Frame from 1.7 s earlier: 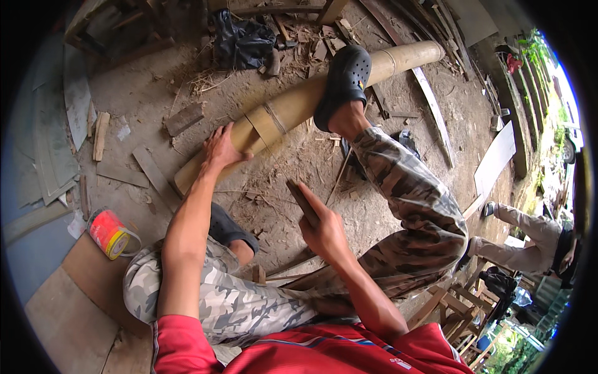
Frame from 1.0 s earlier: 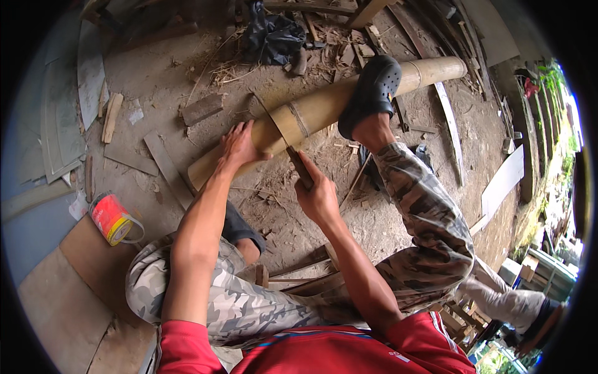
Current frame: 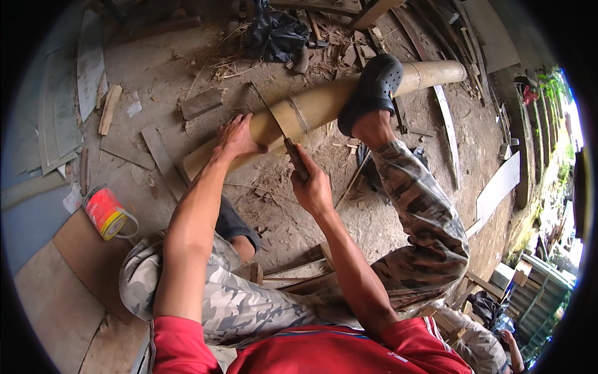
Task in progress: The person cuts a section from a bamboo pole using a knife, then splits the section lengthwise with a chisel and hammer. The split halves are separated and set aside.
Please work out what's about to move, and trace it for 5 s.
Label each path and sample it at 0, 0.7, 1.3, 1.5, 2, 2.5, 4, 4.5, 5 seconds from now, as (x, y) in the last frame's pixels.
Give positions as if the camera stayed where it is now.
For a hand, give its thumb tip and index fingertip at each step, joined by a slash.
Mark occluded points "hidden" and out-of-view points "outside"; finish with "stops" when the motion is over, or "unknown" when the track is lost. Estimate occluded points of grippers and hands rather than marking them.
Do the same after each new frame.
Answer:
hand saw with wooden handle: (283, 135) (296, 164) (286, 140) (292, 152) (286, 134) (281, 135) (298, 169) (292, 149) (285, 135)
left hand: (264, 151)/(248, 111) (263, 152)/(244, 110) (264, 152)/(248, 110) (263, 153)/(243, 112) (264, 154)/(245, 113) (264, 154)/(244, 112) (264, 155)/(247, 113) (265, 150)/(246, 111) (214, 151)/(190, 161)
right hand: (297, 173)/(300, 145) (316, 203)/(316, 172) (298, 179)/(302, 149) (310, 195)/(312, 160) (305, 183)/(305, 152) (294, 174)/(298, 146) (319, 215)/(319, 179) (311, 195)/(312, 167) (307, 179)/(309, 152)

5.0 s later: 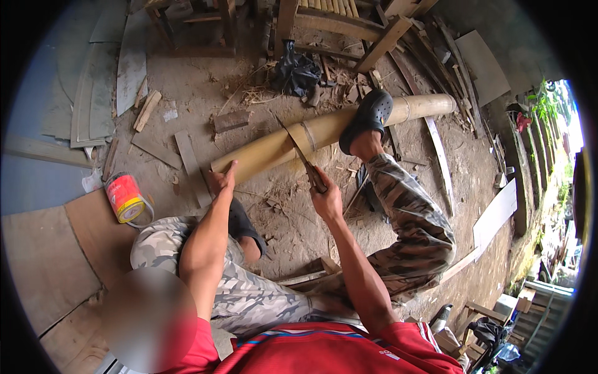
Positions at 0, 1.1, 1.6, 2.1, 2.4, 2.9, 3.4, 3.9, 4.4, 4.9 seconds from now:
short bamboo section: (250, 157) (251, 152) (246, 131) (213, 138) (214, 146) (210, 134) (249, 134) (251, 133) (256, 148) (260, 186)
hand saw with wooden handle: (299, 151) (365, 171) (352, 173) (354, 180) (343, 169) (336, 171) (355, 189) (354, 197) (347, 201) (330, 186)
left hand: (237, 162)/(214, 169) (234, 152)/(220, 161) (241, 121)/(218, 127) (161, 135)/(166, 143) (175, 150)/(185, 144) (172, 149)/(181, 146) (217, 159)/(228, 154) (247, 149)/(258, 144) (245, 154)/(259, 151) (233, 151)/(241, 160)
right hand: (314, 188)/(317, 167) (379, 210)/(388, 184) (360, 212)/(371, 189) (362, 216)/(371, 195) (356, 213)/(366, 190) (348, 213)/(356, 191) (362, 224)/(373, 204) (358, 232)/(370, 214) (350, 233)/(361, 214) (338, 227)/(348, 205)

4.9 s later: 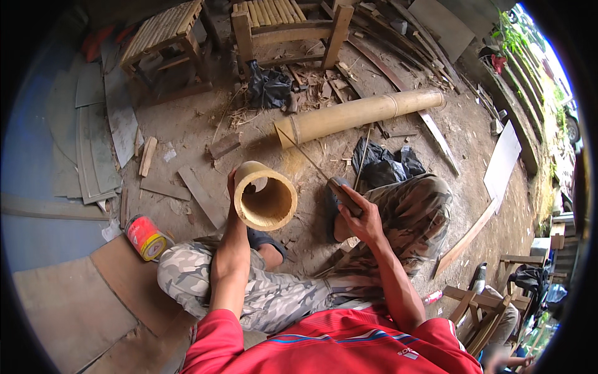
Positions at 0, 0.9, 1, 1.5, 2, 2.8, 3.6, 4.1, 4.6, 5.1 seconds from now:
short bamboo section: (263, 195) (246, 185) (246, 188) (248, 185) (235, 169) (238, 171) (240, 170) (246, 158) (241, 151) (241, 152)
hand saw with wooden handle: (321, 173) (298, 199) (293, 197) (284, 182) (296, 175) (303, 140) (374, 158) (371, 164) (341, 154) (341, 154)
left hand: (232, 171)/(240, 177) (217, 189)/(229, 187) (218, 191)/(213, 191) (272, 196)/(222, 185) (251, 180)/(200, 160) (255, 175)/(229, 168) (220, 167)/(223, 169) (228, 159)/(221, 163) (227, 137)/(219, 138) (224, 142)/(217, 142)
right hand: (340, 208)/(343, 186) (320, 223)/(317, 202) (314, 222)/(311, 201) (298, 209)/(296, 190) (306, 203)/(304, 184) (312, 162)/(317, 153) (375, 162)/(376, 161) (341, 167)/(343, 170) (302, 115)/(303, 112) (290, 104)/(297, 107)

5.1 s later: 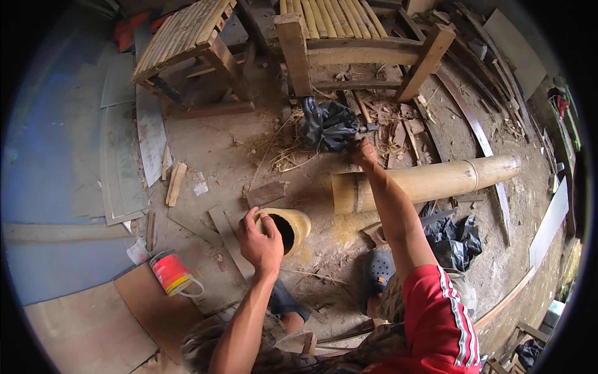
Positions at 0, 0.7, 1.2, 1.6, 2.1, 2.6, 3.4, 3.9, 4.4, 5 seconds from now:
machete with wooden handle: (359, 138) (375, 134) (391, 245) (278, 334) (313, 308) (339, 354) (353, 345) (333, 354) (307, 309) (297, 296)
left hand: (264, 215)/(255, 209) (267, 206)/(259, 199) (266, 212)/(256, 206) (264, 223)/(261, 220) (265, 228)/(261, 229) (264, 238)/(252, 236) (271, 238)/(273, 230) (267, 231)/(263, 224) (278, 231)/(273, 225) (267, 225)/(259, 214)
right hand: (352, 140)/(359, 142) (390, 144)/(388, 137) (425, 254)/(431, 222) (354, 298)/(358, 276) (349, 278)/(357, 275) (353, 320)/(361, 284) (369, 325)/(375, 291) (334, 335)/(335, 326) (323, 320)/(333, 300) (316, 309)/(325, 293)

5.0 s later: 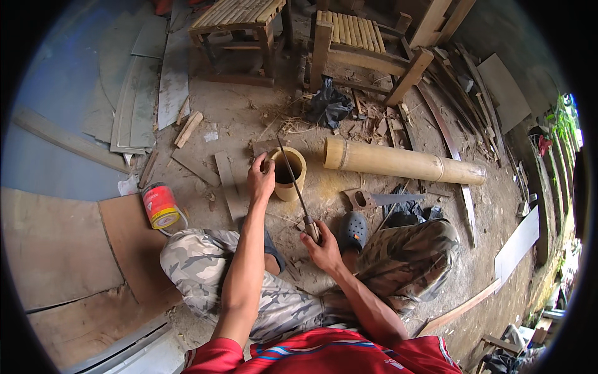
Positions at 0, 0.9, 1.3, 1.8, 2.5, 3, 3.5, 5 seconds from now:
left hand: (272, 160)/(265, 153) (268, 159)/(267, 156) (269, 160)/(267, 156) (270, 160)/(267, 158) (264, 163)/(265, 165) (295, 218)/(309, 218) (275, 174)/(258, 171) (273, 169)/(270, 172)
right hand: (302, 235)/(310, 225) (300, 234)/(309, 223) (300, 234)/(310, 222) (301, 230)/(309, 219) (300, 227)/(308, 218) (304, 224)/(312, 211) (306, 228)/(314, 205) (307, 226)/(312, 204)

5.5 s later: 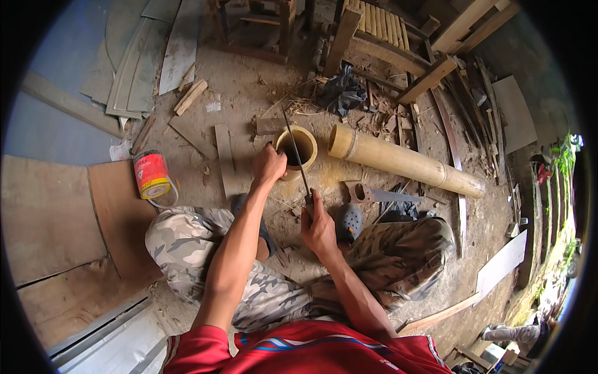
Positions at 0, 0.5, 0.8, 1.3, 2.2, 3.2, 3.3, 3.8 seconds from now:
left hand: (282, 149)/(277, 155) (282, 152)/(277, 157) (283, 150)/(279, 154) (283, 150)/(279, 154) (282, 150)/(278, 156) (285, 158)/(282, 168) stops

